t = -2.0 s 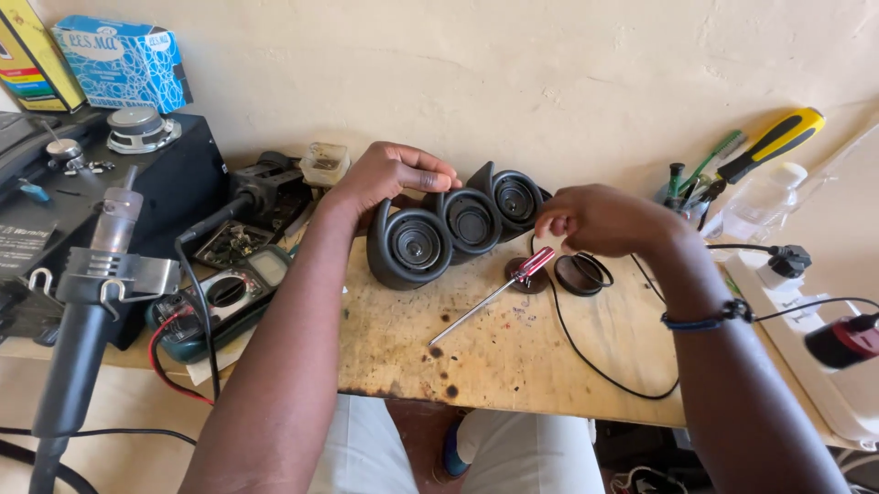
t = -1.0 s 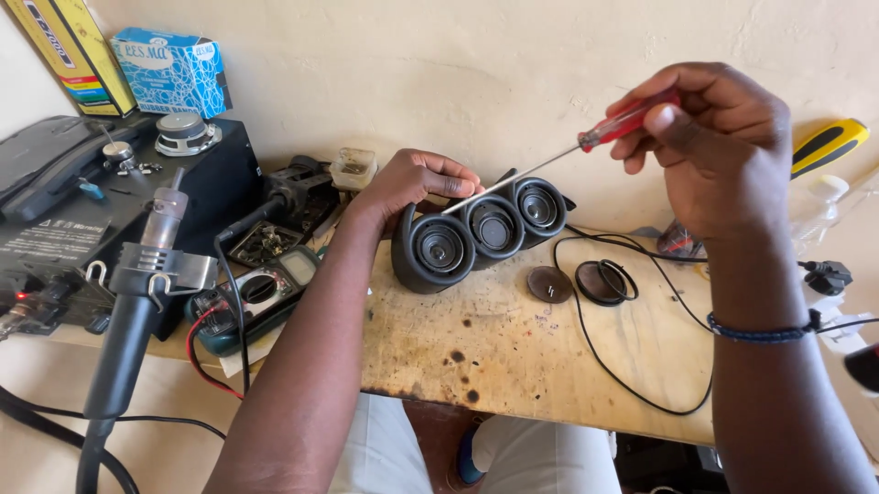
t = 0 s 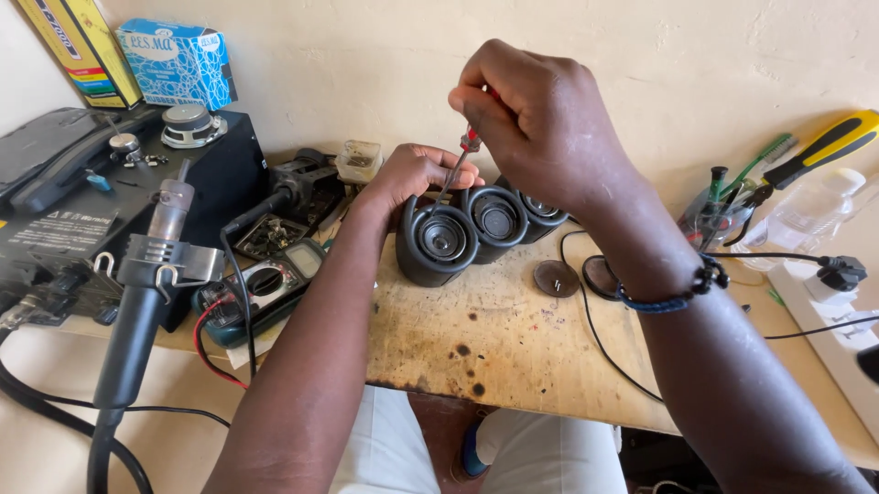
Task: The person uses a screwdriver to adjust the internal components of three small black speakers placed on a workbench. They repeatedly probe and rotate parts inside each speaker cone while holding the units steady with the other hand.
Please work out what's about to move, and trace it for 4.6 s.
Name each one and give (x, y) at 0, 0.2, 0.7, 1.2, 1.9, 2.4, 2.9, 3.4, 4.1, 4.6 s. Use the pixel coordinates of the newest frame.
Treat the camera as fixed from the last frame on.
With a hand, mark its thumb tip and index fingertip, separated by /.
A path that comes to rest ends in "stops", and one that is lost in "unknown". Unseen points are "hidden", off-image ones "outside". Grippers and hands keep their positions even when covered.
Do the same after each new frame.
red-handled screwdriver: (466, 150) (465, 150) (463, 170) (467, 158) (474, 160) (474, 163) (466, 170) (478, 159) (465, 172) (472, 168)
right hand: (463, 91)/(473, 109) (460, 126)/(453, 99) (479, 134)/(433, 113) (457, 109)/(469, 118) (472, 123)/(462, 111) (473, 119)/(470, 101) (499, 139)/(440, 136) (472, 130)/(465, 112) (487, 132)/(441, 107) (494, 135)/(462, 110)

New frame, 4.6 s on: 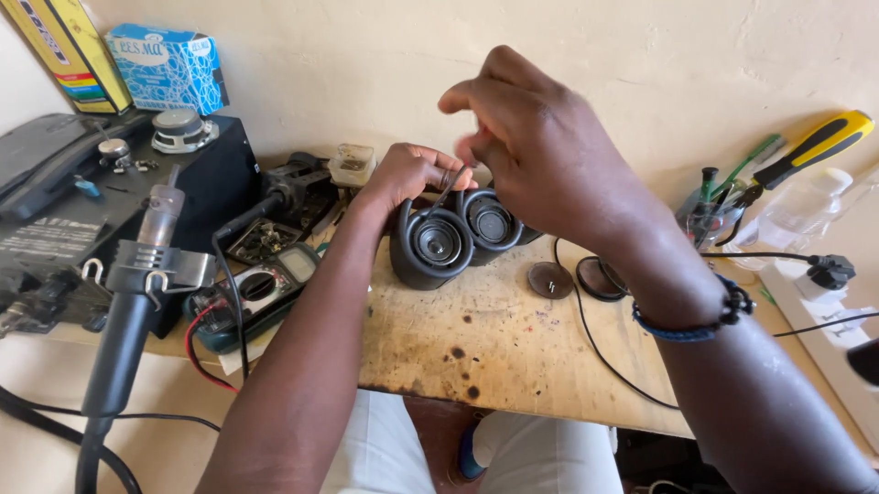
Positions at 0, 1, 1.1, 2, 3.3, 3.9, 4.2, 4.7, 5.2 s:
red-handled screwdriver: (460, 172) (456, 186) (470, 160) (466, 159) (477, 164) (473, 169) (478, 168) (480, 164) (484, 163)
left hand: (473, 184)/(472, 175) (465, 183)/(462, 174) (448, 181)/(463, 178) (441, 167)/(457, 176) (472, 187)/(469, 183) (467, 186)/(462, 181) (470, 187)/(461, 182) (458, 191)/(464, 178) (441, 177)/(460, 176)
right hand: (482, 138)/(450, 113) (475, 132)/(466, 124) (466, 163)/(439, 116) (449, 169)/(436, 106) (445, 135)/(466, 129) (435, 123)/(472, 129) (490, 140)/(447, 121) (486, 158)/(436, 137) (462, 173)/(449, 127)

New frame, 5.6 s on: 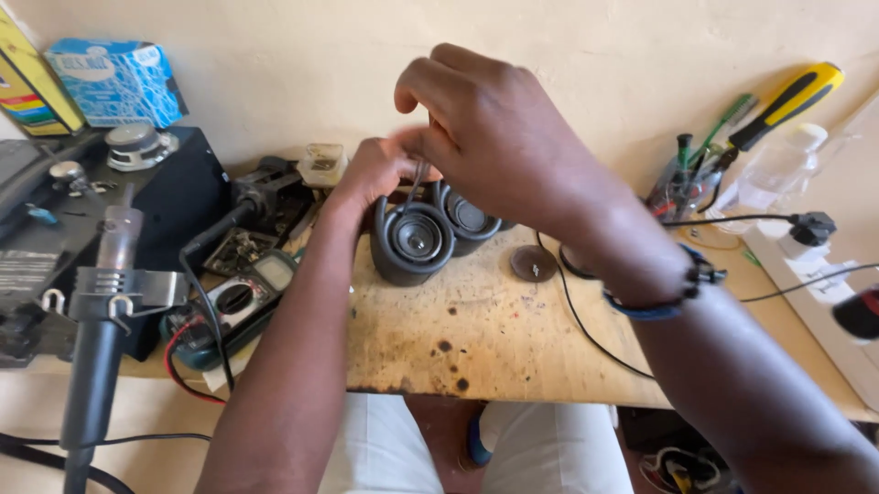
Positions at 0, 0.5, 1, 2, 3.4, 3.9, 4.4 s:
red-handled screwdriver: (420, 165) (433, 137) (453, 145) (508, 322) (508, 322) (508, 322) (530, 312)
left hand: (432, 175)/(445, 150) (427, 171)/(403, 175) (444, 174)/(445, 166) (452, 176)/(446, 161) (457, 171)/(450, 158) (454, 172)/(449, 160) (449, 169)/(443, 157)
right hand: (424, 121)/(412, 110) (399, 158)/(415, 106) (444, 111)/(460, 111) (564, 261)/(561, 256) (440, 257)/(441, 259) (448, 258)/(444, 257) (582, 306)/(554, 282)

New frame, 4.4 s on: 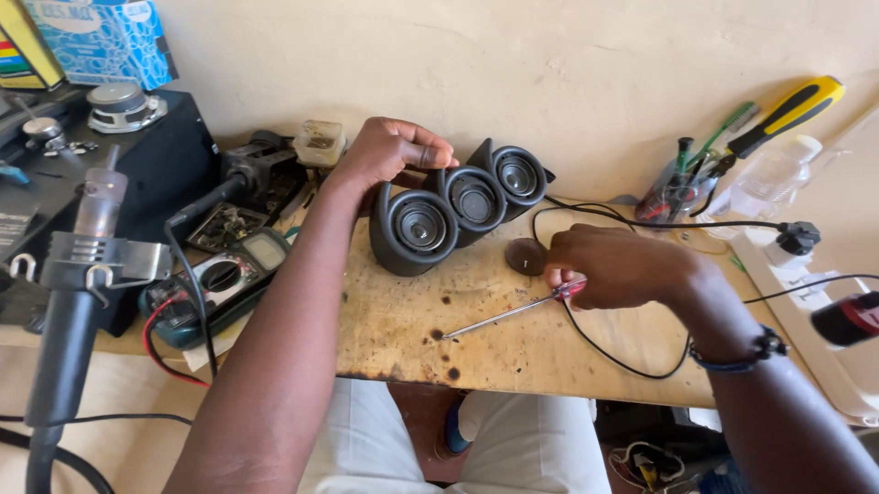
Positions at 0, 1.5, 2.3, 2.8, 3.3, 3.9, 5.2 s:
red-handled screwdriver: (529, 306) (505, 178) (487, 194) (487, 194) (489, 195) (493, 191) (469, 193)
right hand: (576, 303)/(549, 278) (516, 173)/(527, 140) (483, 185)/(481, 167) (488, 146)/(466, 137) (473, 166)/(477, 146) (509, 191)/(458, 171) (475, 197)/(460, 143)

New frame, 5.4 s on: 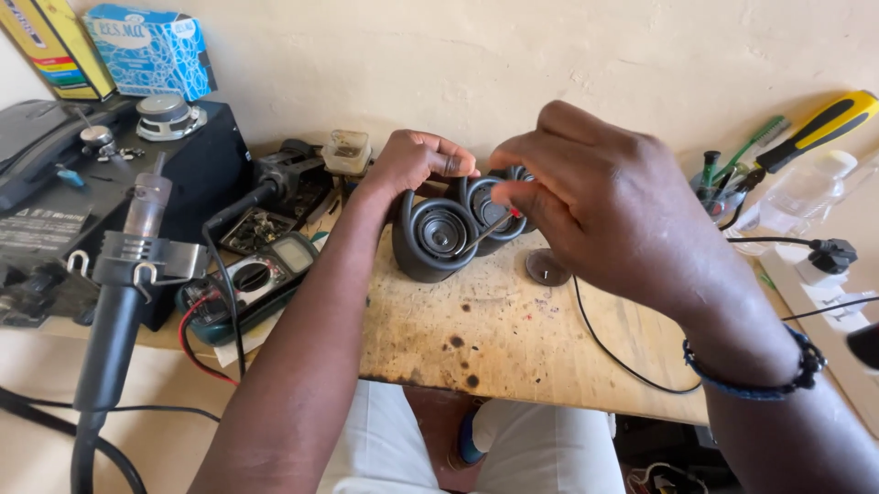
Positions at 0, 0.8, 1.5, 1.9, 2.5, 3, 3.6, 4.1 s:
right hand: (500, 183)/(492, 172) (481, 197)/(491, 172) (505, 194)/(486, 170) (531, 190)/(472, 170) (527, 193)/(496, 183) (555, 185)/(478, 161) (564, 197)/(494, 172) (507, 238)/(469, 180)

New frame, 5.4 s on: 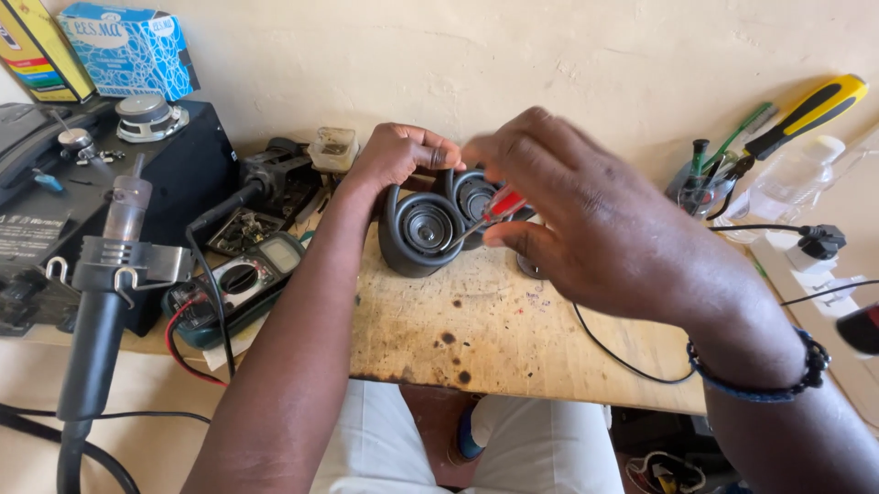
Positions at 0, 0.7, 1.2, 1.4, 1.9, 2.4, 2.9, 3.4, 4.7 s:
red-handled screwdriver: (494, 213) (493, 216) (491, 216) (490, 210) (493, 205) (569, 173) (556, 307) (543, 312) (543, 312)
right hand: (487, 231)/(463, 155) (501, 205)/(463, 187) (547, 202)/(463, 170) (503, 188)/(472, 169) (504, 199)/(477, 185) (590, 128)/(618, 127) (592, 282)/(587, 273) (540, 265)/(545, 264) (417, 231)/(415, 234)

